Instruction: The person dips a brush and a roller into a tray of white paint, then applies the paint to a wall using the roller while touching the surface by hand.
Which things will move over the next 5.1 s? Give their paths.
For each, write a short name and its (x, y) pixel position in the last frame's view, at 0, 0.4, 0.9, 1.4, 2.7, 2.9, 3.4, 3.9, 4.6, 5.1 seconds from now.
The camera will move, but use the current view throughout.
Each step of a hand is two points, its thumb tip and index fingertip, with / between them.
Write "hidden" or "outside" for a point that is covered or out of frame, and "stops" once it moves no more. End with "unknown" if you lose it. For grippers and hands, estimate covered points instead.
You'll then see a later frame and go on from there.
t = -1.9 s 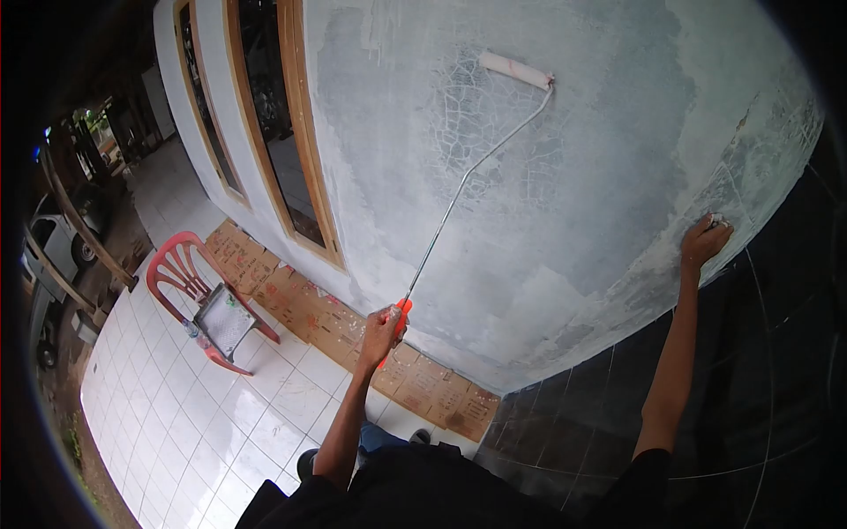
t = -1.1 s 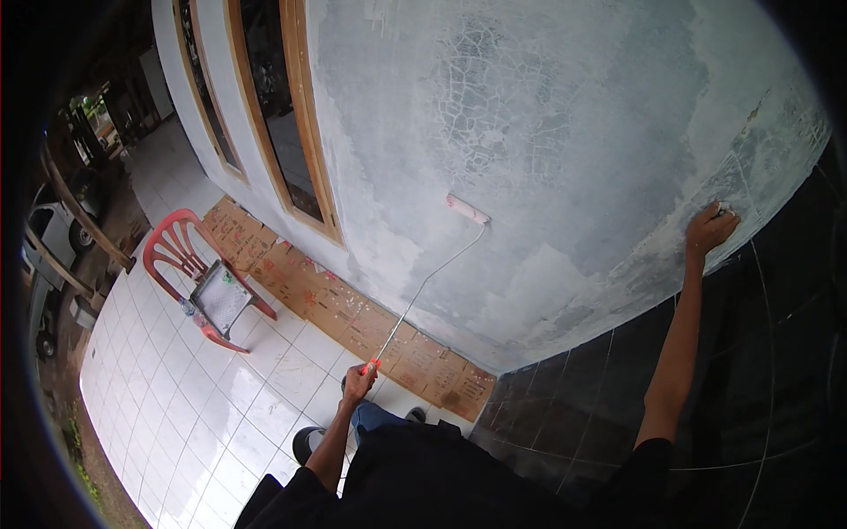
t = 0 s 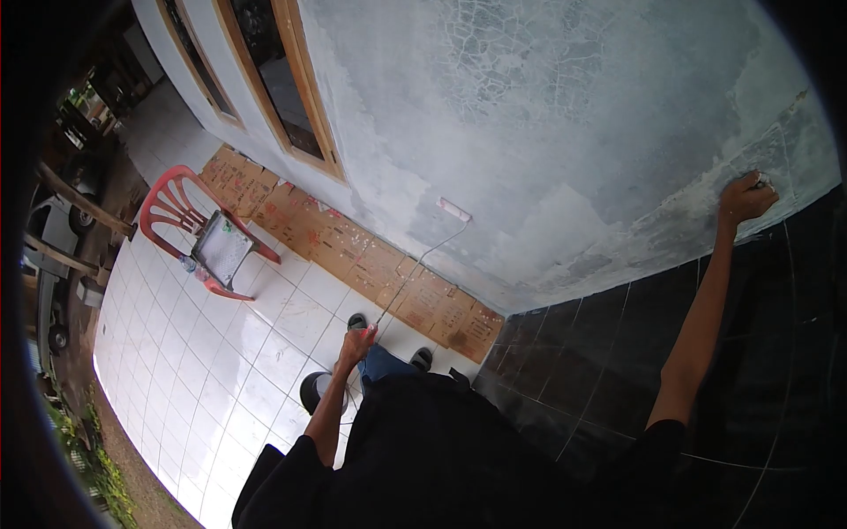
long paint roller with orange handle: (417, 263) (439, 230) (419, 267) (440, 266) (524, 150) (558, 112) (504, 192) (667, 1) hidden (613, 64)
left hand: (374, 325)/(367, 346) (372, 321)/(369, 340) (374, 329)/(367, 348) (387, 340)/(382, 361) (424, 290)/(427, 303) (449, 263)/(455, 278) (427, 303)/(433, 315) (547, 157)/(552, 192) (617, 36)/(612, 96) (512, 212)/(517, 240)
right hand: (753, 166)/(758, 182) (754, 167)/(758, 182) (753, 167)/(757, 182) (755, 169)/(757, 183) (755, 171)/(759, 182) (755, 172)/(759, 183) (757, 172)/(759, 183) (758, 176)/(759, 184) (760, 174)/(764, 180) (733, 192)/(726, 203)

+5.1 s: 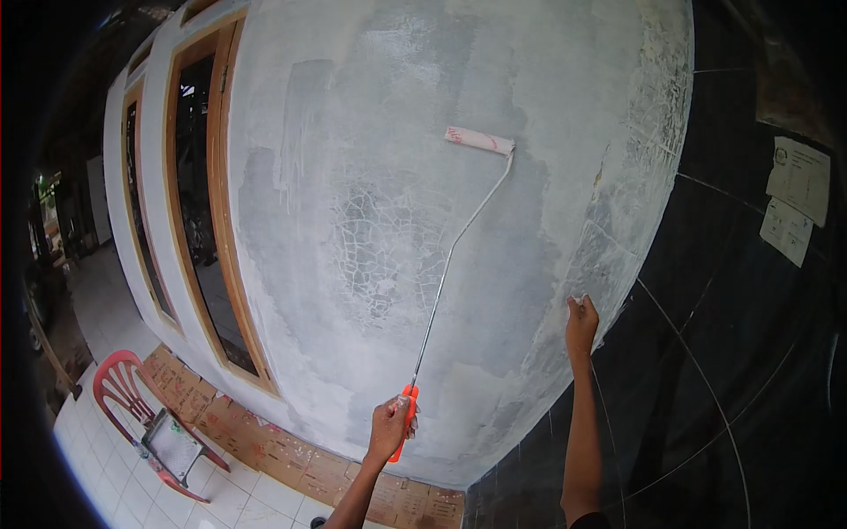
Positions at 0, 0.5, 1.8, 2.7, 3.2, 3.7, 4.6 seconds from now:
long paint roller with orange handle: (446, 267) (482, 185) (463, 379) (471, 375) (508, 365) (491, 399) (486, 402)
left hand: (405, 392)/(417, 410) (446, 304)/(448, 337) (310, 320)/(314, 312) (354, 265)/(360, 251) (374, 257)/(377, 239) (393, 264)/(396, 228) (404, 276)/(407, 238)
right hand: (571, 298)/(572, 308) (442, 375)/(423, 377) (416, 497)/(408, 498) (412, 488)/(404, 492) (447, 484)/(440, 486) (442, 510)/(446, 512) (449, 512)/(446, 519)

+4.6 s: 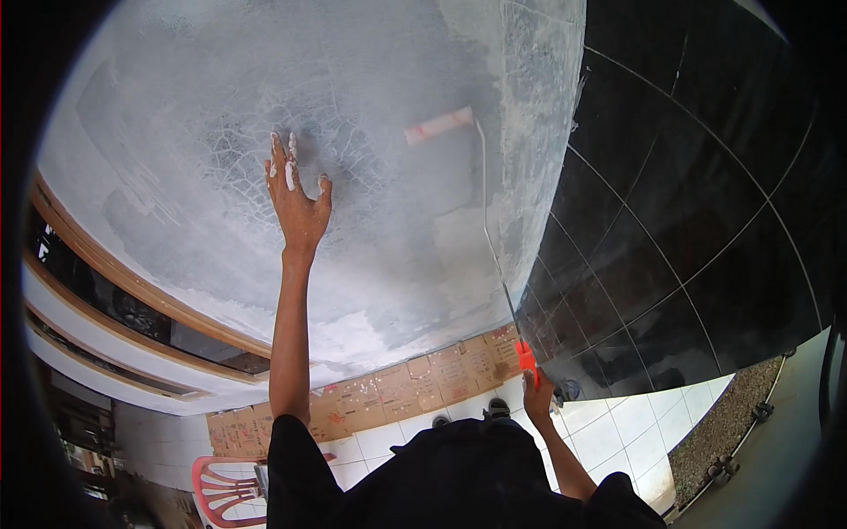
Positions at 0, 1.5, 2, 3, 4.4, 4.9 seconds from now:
long paint roller with orange handle: (490, 241) (518, 279) (514, 206) (503, 260) (501, 310) (482, 297)
left hand: (323, 177)/(295, 137) (362, 174)/(338, 134) unknown
right hand: (527, 370)/(527, 376) (548, 384)/(546, 387) (553, 342)/(557, 337) (554, 363)/(557, 364) (535, 395)/(538, 397) (515, 389)/(516, 384)

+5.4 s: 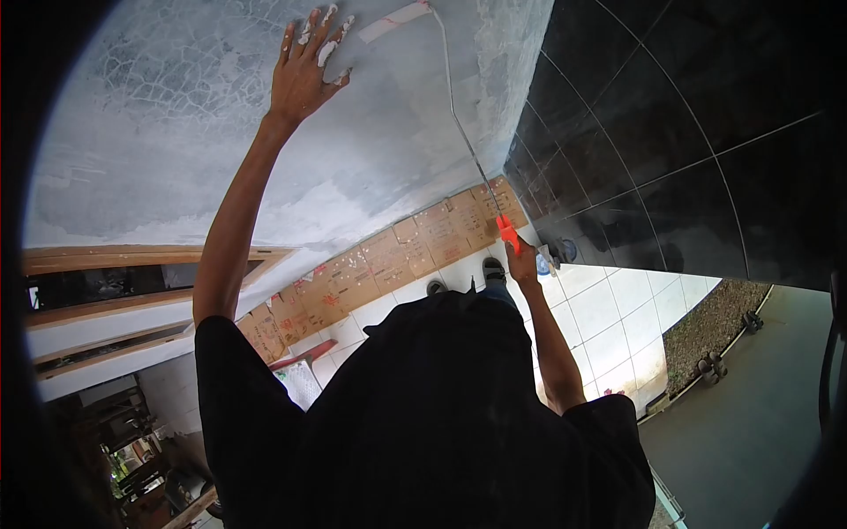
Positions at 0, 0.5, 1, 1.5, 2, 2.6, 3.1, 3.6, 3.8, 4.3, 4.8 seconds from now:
long paint roller with orange handle: (461, 128) (470, 159) (474, 168) (466, 146) (481, 178) (466, 130) (471, 149) (458, 130) (458, 160) (460, 187) (464, 197)
right hand: (507, 242)/(507, 235) (515, 266)/(518, 269) (516, 269)/(517, 269) (517, 256)/(518, 253) (522, 277)/(525, 282) (517, 241)/(517, 235) (512, 255)/(509, 254) (491, 233)/(493, 238) (523, 178)/(524, 185) outside outside

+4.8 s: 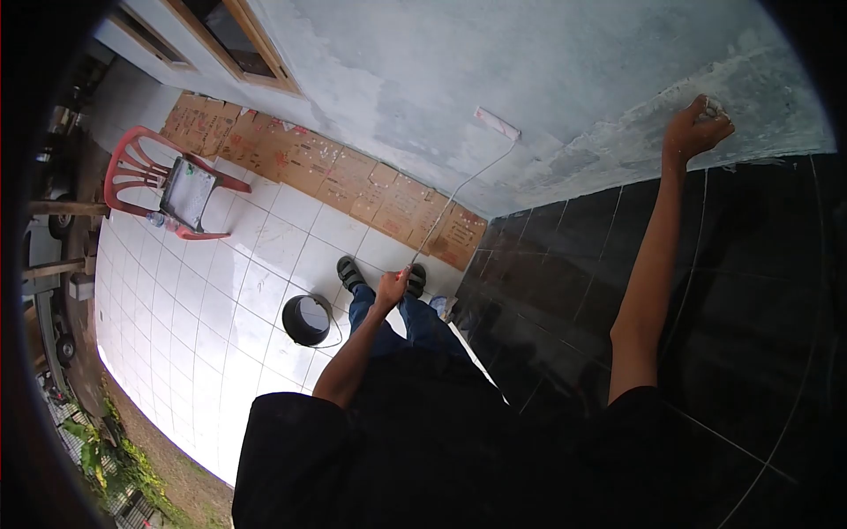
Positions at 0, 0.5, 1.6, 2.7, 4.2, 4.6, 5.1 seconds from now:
long paint roller with orange handle: (447, 204) (498, 182) (476, 204) (393, 71) (391, 21) (370, 109) outside
left hand: (409, 266)/(403, 286) (430, 249)/(421, 265) (428, 277)/(418, 293) (365, 187)/(371, 212) (312, 137)/(312, 164) (321, 190)/(321, 215) (317, 117)/(320, 151)
right hand: (698, 95)/(710, 104) (700, 97)/(710, 106) (716, 113)/(715, 119) (714, 118)/(713, 123) (713, 114)/(711, 126) (700, 131)/(698, 143) (705, 118)/(701, 127)

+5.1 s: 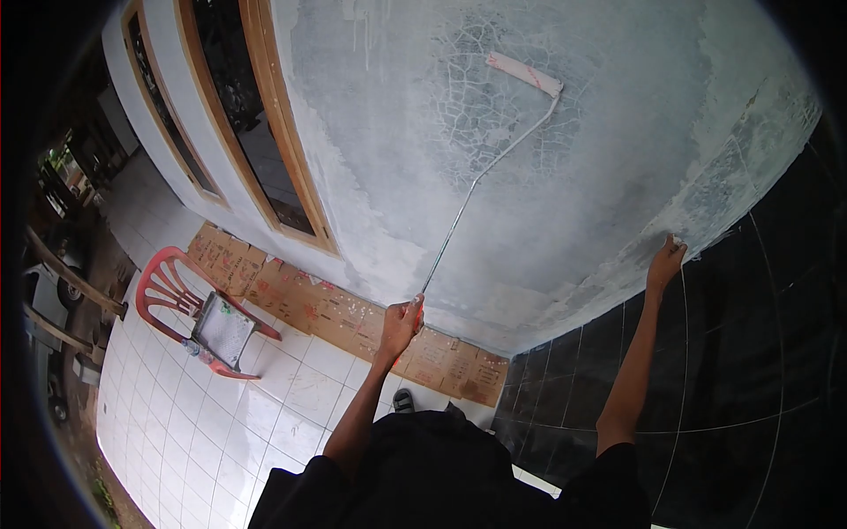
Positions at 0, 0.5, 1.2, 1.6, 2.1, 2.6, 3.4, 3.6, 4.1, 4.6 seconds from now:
long paint roller with orange handle: (470, 193) (436, 268) (425, 279) (455, 151) (422, 277) (466, 146) (472, 168) (456, 223) (479, 188) (456, 277)
left hand: (417, 296)/(419, 323) (404, 346)/(406, 365) (395, 350)/(396, 369) (413, 255)/(414, 282) (395, 345)/(396, 366) (425, 252)/(427, 279) (428, 268)/(429, 295) (420, 310)/(420, 334) (435, 293)/(436, 319) (423, 353)/(422, 374)

